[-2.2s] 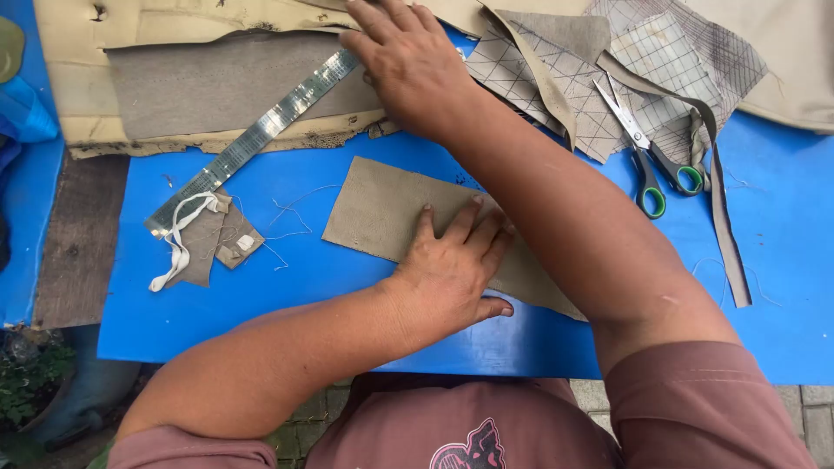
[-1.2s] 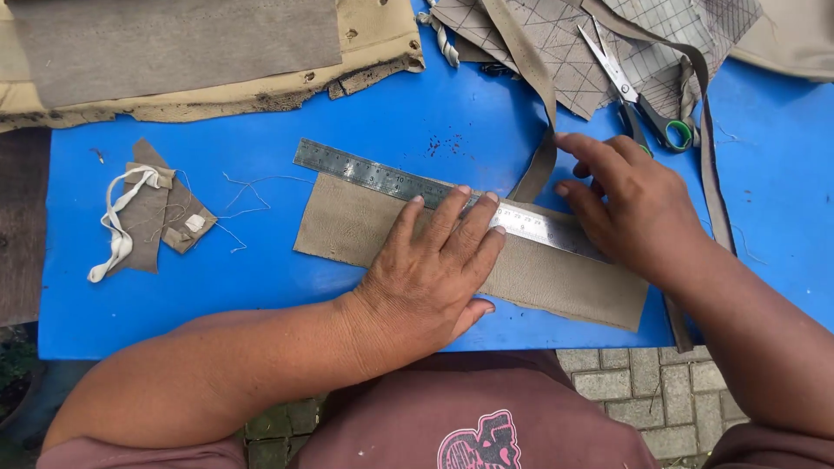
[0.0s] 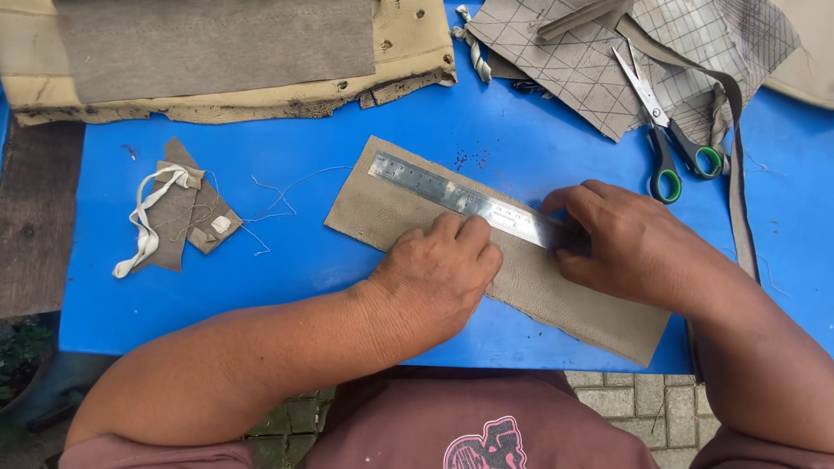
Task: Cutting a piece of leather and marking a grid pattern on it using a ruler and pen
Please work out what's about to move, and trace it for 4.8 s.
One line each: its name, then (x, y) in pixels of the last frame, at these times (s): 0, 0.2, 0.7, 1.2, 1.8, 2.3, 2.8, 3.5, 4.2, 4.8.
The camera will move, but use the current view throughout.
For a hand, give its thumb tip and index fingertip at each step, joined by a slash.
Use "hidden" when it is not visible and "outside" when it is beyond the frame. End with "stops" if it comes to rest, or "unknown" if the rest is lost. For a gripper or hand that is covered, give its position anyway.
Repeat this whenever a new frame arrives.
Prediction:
steel ruler: (502, 215) (528, 144) (555, 138) stops
taupe leather piece: (502, 254) (492, 245) (458, 275) (485, 174) (448, 145) (480, 176) (482, 145) (467, 196) (444, 230) (460, 262)
black and green scissors: (658, 120) (658, 120) (661, 119) (803, 63) (618, 240) (633, 266) (629, 183) (609, 258) (577, 283) (574, 295)
left hand: (462, 272)/(472, 273) (485, 249)/(503, 200) (449, 262)/(436, 228) (440, 136)/(455, 75) (402, 110)/outside (436, 197)/(438, 56) (457, 189)/(467, 151) (445, 188)/(469, 158) (449, 213)/(460, 200) (472, 247)/(480, 235)
right hand: (572, 249)/(548, 208) (587, 175)/(581, 147) (671, 178)/(702, 174) (786, 140)/(783, 145) (681, 319)/(633, 294) (721, 356)/(639, 312) (716, 266)/(631, 260) (704, 341)/(623, 310) (678, 351)/(610, 327) (666, 354)/(606, 331)

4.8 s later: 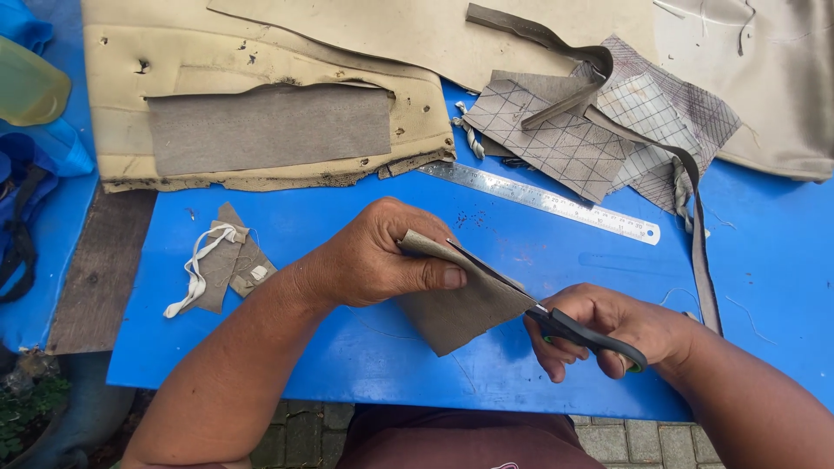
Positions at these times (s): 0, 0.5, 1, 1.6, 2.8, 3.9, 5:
steel ruler: (537, 199) (537, 199) (537, 199) (537, 199) (531, 241) (482, 242) (471, 248)
taupe leather piece: (459, 300) (468, 316) (467, 333) (480, 255) (508, 316) (479, 287) (474, 283)
plain taupe leather rectangle: hidden hidden hidden hidden (446, 237) (563, 211) (563, 211)
black and green scissors: (541, 313) (537, 302) (521, 296) (613, 136) (599, 145) stops
left hand: (464, 280)/(470, 271) (484, 292)/(492, 281) (498, 305)/(502, 297) (532, 340)/(541, 298) (433, 238)/(453, 186) (444, 265)/(417, 246) (489, 375)/(498, 277)
right hand: (614, 358)/(581, 353) (608, 348)/(569, 346) (590, 346)/(566, 345) (613, 181)/(643, 170) (521, 282)/(545, 207) (549, 284)/(532, 252) (531, 294)/(524, 269)

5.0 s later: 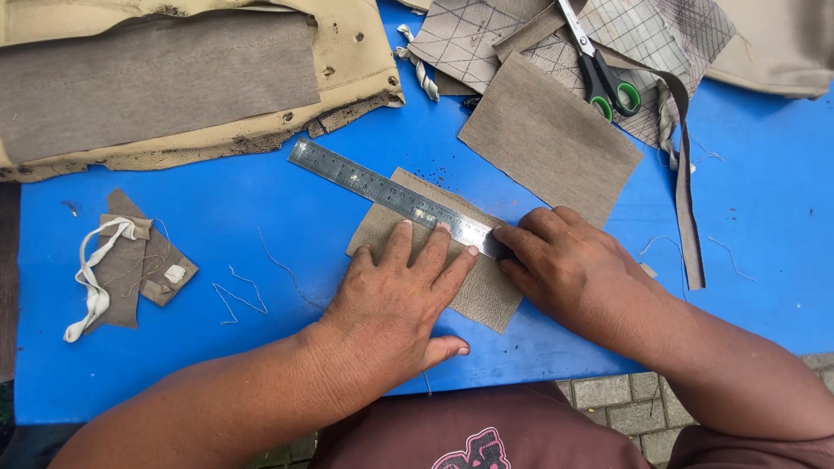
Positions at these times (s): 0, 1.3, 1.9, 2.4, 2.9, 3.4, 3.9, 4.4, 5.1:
taupe leather piece: (440, 250) (450, 249) (449, 252) (445, 254) (446, 254) (449, 253) (458, 255) (458, 256) (451, 258)
black pen: (470, 103) (462, 109) (505, 249) (508, 248) (508, 247) (594, 185) (517, 153) (474, 148) (576, 209)
left hand: (464, 354)/(467, 248) (461, 345)/(463, 250) (463, 345)/(464, 252) (463, 348)/(464, 249) (462, 349)/(461, 246) (484, 357)/(459, 238) (476, 360)/(461, 240) stops
right hand: (505, 261)/(495, 233) (469, 117)/(469, 81) (493, 253)/(485, 229) (498, 250)/(490, 227) (497, 254)/(489, 229) (565, 200)/(552, 179) (441, 182)/(446, 164) (409, 176)/(409, 165) (501, 221)/(501, 219)

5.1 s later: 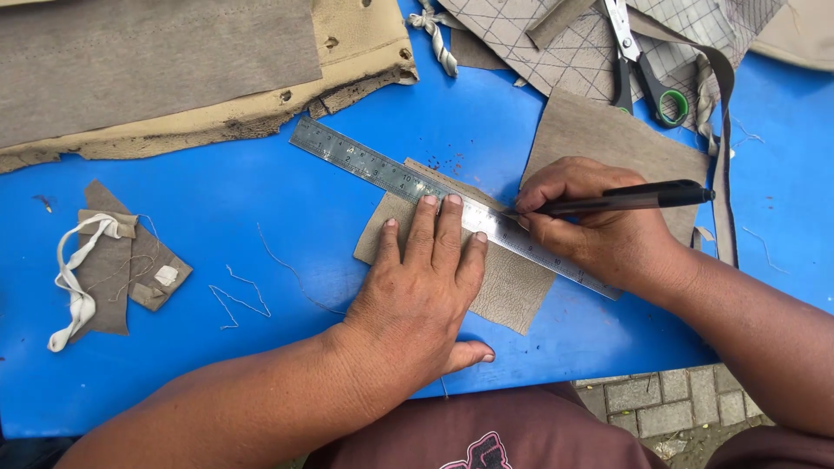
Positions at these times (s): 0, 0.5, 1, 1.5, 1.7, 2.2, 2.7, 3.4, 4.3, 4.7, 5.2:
steel ruler: (456, 206) (457, 206) (474, 209) (465, 226) (457, 222) (461, 225) (463, 231) (461, 228) (457, 226) (459, 234) (444, 244)
black pen: (612, 201) (738, 284) (614, 335) (615, 354) (612, 351) (623, 360) (555, 194) (507, 187) (712, 318) (613, 348) (602, 369)
left hand: (487, 359)/(478, 233) (486, 360)/(483, 233) (481, 373)/(491, 262) (481, 369)/(494, 263) (480, 368)/(492, 259) (483, 376)/(471, 253) (484, 373)/(475, 250) (484, 372)/(476, 250) (477, 374)/(482, 253) (465, 370)/(446, 260) (461, 383)/(445, 264)
right hand: (524, 211)/(525, 211) (637, 248)/(630, 258) (571, 285)/(579, 261) (566, 311)/(564, 303) (562, 315)/(561, 305) (566, 315)/(561, 298) (468, 184)/(485, 168) (434, 192)/(438, 181) (614, 300)/(628, 283) (564, 312)/(569, 299) (550, 334)/(553, 320)

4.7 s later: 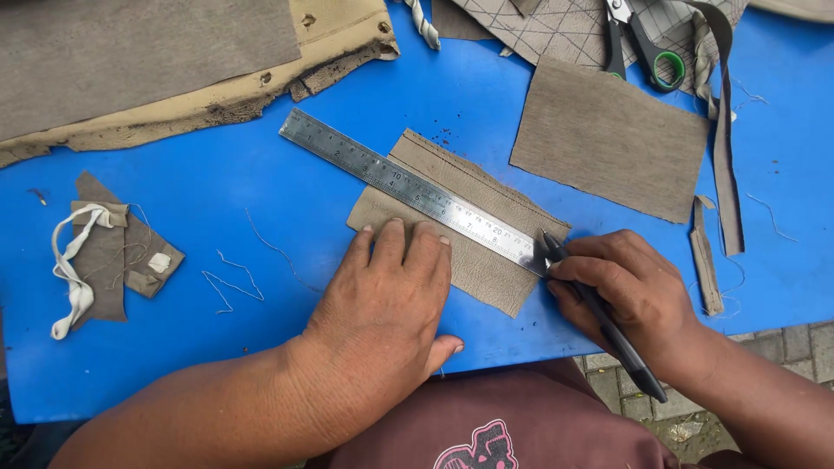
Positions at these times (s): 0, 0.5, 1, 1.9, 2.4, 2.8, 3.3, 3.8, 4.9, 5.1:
steel ruler: (443, 208) (429, 220) (425, 226) (432, 230) (432, 231) (432, 231) (427, 228) (442, 241) (452, 283) (403, 294)
taupe leather piece: (457, 223) (448, 224) (449, 226) (446, 231) (438, 233) (435, 235) (450, 230) (469, 230) (392, 235) (400, 222)
black pen: (602, 317) (592, 338) (580, 353) (617, 334) (476, 182) (462, 186) (613, 305) (577, 264) (504, 207) (492, 221)
left hand: (456, 346)/(430, 235) (452, 359)/(429, 239) (448, 369)/(430, 248) (451, 355)/(435, 237) (452, 365)/(440, 244) (451, 362)/(438, 245) (448, 367)/(440, 235) (441, 283)/(442, 220) (403, 292)/(427, 279) (411, 300)/(428, 285)
right hand: (552, 283)/(557, 269) (539, 306)/(542, 291) (528, 315)/(529, 305) (543, 297)/(549, 277) (415, 183)/(420, 170) (404, 189)/(409, 175) (540, 293)/(542, 281) (531, 244)/(535, 219) (443, 213)/(449, 185) (441, 226)/(440, 191)

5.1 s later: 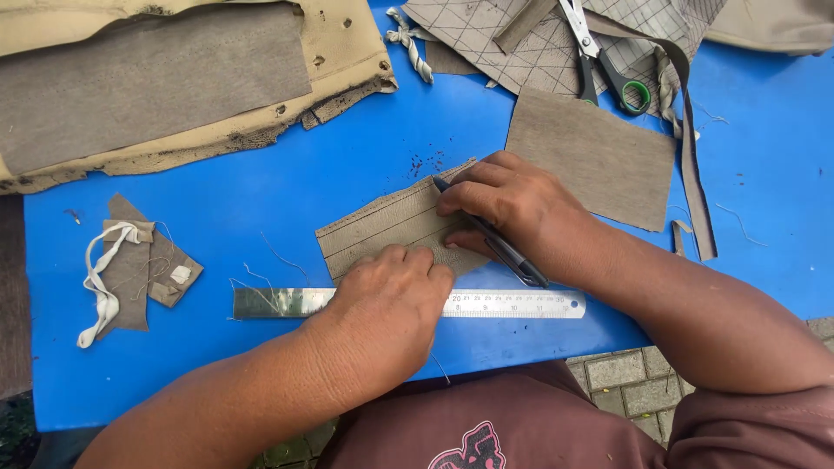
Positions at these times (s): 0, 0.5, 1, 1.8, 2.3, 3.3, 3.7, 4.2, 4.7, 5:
steel ruler: (410, 304) (417, 304) (460, 336) (307, 128) (394, 171) (398, 184) (404, 187) (398, 199) (419, 207) (419, 206)
taupe leather piece: (410, 232) (420, 215) (468, 185) (379, 215) (379, 215) (389, 212) (389, 214) (385, 221) (398, 227) (397, 231)
black pen: (490, 233) (482, 227) (481, 200) (566, 198) (516, 216) (496, 229) (504, 229) (505, 246) (598, 133) (561, 155)
left hand: (418, 309)/(434, 295) (434, 301)/(433, 286) (441, 334)/(467, 318) (308, 128)/(300, 114) (407, 324)/(402, 330) (436, 288)/(432, 260) (432, 294)/(429, 259) (429, 283)/(404, 223) (457, 313)/(431, 210) (460, 312)/(432, 211)
right hand: (445, 238)/(444, 207) (436, 232)/(446, 194) (460, 187)/(448, 166) (489, 214)/(508, 150) (478, 212)/(467, 187) (462, 208)/(452, 200) (471, 213)/(458, 204) (468, 230)/(457, 220) (519, 143)/(528, 132) (483, 173)/(486, 156)

